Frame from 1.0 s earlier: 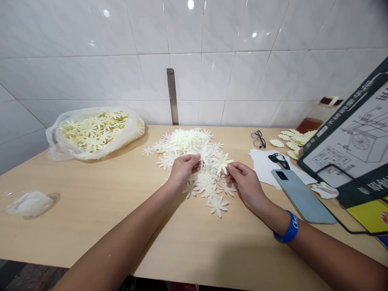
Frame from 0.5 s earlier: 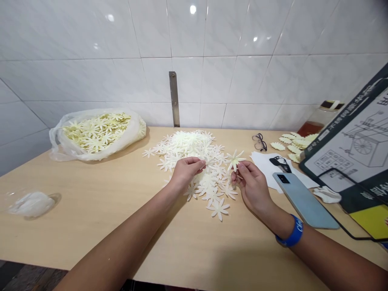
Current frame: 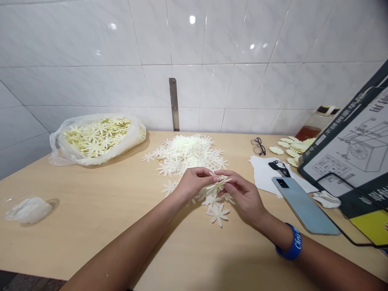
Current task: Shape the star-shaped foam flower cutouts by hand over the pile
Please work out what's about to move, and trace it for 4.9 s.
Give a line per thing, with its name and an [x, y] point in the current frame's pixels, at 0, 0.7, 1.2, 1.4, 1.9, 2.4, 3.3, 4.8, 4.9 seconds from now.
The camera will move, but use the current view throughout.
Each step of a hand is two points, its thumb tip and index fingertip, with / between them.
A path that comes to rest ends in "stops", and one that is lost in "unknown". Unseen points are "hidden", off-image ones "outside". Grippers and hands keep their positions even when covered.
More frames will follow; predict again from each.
stack of cream star-shaped foam flower cutouts: [217, 183] [227, 176] [225, 176] [221, 175] [225, 168] [221, 176] [218, 177] [223, 173] [229, 173]
left hand: [220, 179]/[213, 181] [203, 166]/[200, 165] [212, 171]/[208, 178] [207, 168]/[200, 175] [203, 165]/[201, 172] [206, 170]/[206, 169] [211, 172]/[215, 173] [207, 169]/[216, 166] [204, 166]/[212, 163]
right hand: [226, 184]/[220, 188] [233, 176]/[232, 181] [231, 176]/[229, 181] [228, 175]/[227, 182] [230, 172]/[227, 176] [224, 176]/[226, 182] [223, 178]/[223, 186] [228, 177]/[228, 183] [231, 177]/[232, 182]

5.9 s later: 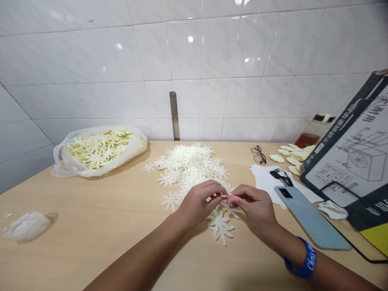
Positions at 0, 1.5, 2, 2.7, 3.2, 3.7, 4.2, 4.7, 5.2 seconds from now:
stack of cream star-shaped foam flower cutouts: [227, 196] [227, 183] [217, 180] [223, 181] [220, 183] [224, 184] [221, 183] [224, 189] [225, 194]
left hand: [223, 197]/[228, 200] [198, 173]/[197, 173] [202, 177]/[204, 177] [216, 189]/[221, 191] [206, 176]/[205, 180] [200, 173]/[194, 169] [196, 170]/[196, 177] [221, 187]/[221, 188] [229, 199]/[226, 194]
right hand: [225, 196]/[229, 204] [233, 179]/[234, 185] [229, 182]/[232, 170] [220, 193]/[217, 188] [223, 188]/[224, 195] [228, 183]/[229, 186] [225, 186]/[228, 191] [227, 187]/[228, 190] [223, 195]/[230, 199]

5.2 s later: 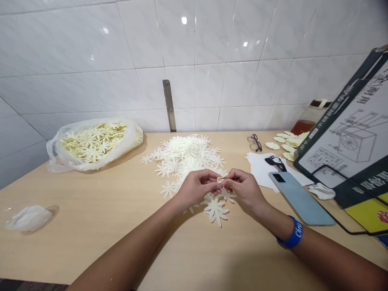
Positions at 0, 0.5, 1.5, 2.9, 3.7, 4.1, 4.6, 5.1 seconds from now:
stack of cream star-shaped foam flower cutouts: [221, 180] [215, 168] [218, 171] [218, 168] [214, 174] stops
left hand: [225, 184]/[221, 181] [210, 167]/[209, 175] [212, 166]/[214, 171] [191, 156]/[192, 160] [214, 172]/[211, 162] [215, 174]/[214, 176] [218, 177]/[214, 177] [215, 177]/[214, 173]
right hand: [219, 181]/[226, 184] [223, 173]/[222, 178] [222, 175]/[225, 180] [224, 170]/[226, 179] [221, 175]/[219, 175] [220, 176]/[219, 179] [216, 179]/[220, 186] [218, 176]/[220, 182]

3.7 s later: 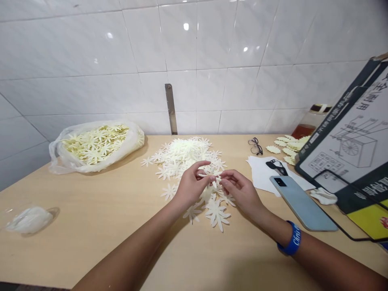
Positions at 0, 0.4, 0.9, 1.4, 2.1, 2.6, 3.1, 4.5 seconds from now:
left hand: [216, 177]/[212, 166] [217, 178]/[215, 181] [220, 181]/[215, 182] [216, 181]/[215, 177] [215, 181]/[215, 175] [220, 185]/[225, 185] [218, 178]/[217, 179] [211, 175]/[211, 177]
right hand: [222, 179]/[221, 179] [222, 180]/[220, 184] [218, 184]/[222, 191] [219, 180]/[221, 186] [216, 185]/[218, 191] [221, 182]/[223, 189] stops

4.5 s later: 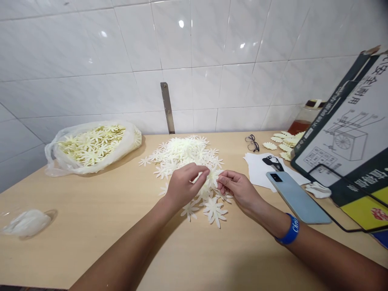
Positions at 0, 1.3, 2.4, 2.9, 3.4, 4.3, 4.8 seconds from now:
stack of cream star-shaped foam flower cutouts: [213, 177] [216, 178] [218, 176] [208, 168] [201, 167] [211, 179] [213, 184]
left hand: [206, 173]/[207, 174] [215, 175]/[208, 186] [192, 164]/[184, 168] [201, 165]/[201, 169] [197, 162]/[198, 172] [216, 176]/[209, 177] [214, 181]/[214, 176]
right hand: [217, 177]/[220, 184] [220, 174]/[224, 186] [221, 173]/[223, 182] [223, 171]/[225, 183] [227, 165]/[230, 183] [218, 180]/[217, 181] [213, 183]/[218, 190]

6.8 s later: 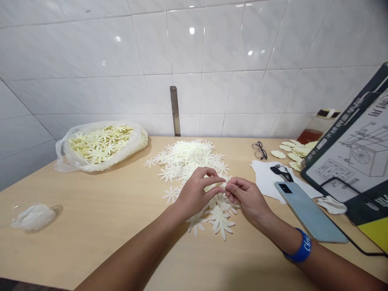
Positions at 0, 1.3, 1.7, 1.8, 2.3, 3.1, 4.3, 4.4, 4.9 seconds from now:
stack of cream star-shaped foam flower cutouts: [224, 186] [197, 172] [203, 173] [212, 181] [221, 187] stops
left hand: [224, 189]/[227, 184] [191, 159]/[203, 165] [209, 172]/[210, 173] [219, 178]/[215, 183] [221, 187]/[219, 190] [217, 180]/[214, 189] [221, 186]/[225, 185] [220, 186]/[223, 189] [203, 167]/[198, 163]
right hand: [225, 184]/[228, 193] [228, 180]/[233, 192] [233, 180]/[230, 175] [229, 185]/[225, 180] [222, 190]/[223, 194] [221, 188]/[221, 194] [225, 183]/[228, 195] [224, 185]/[227, 196] [223, 185]/[223, 193]

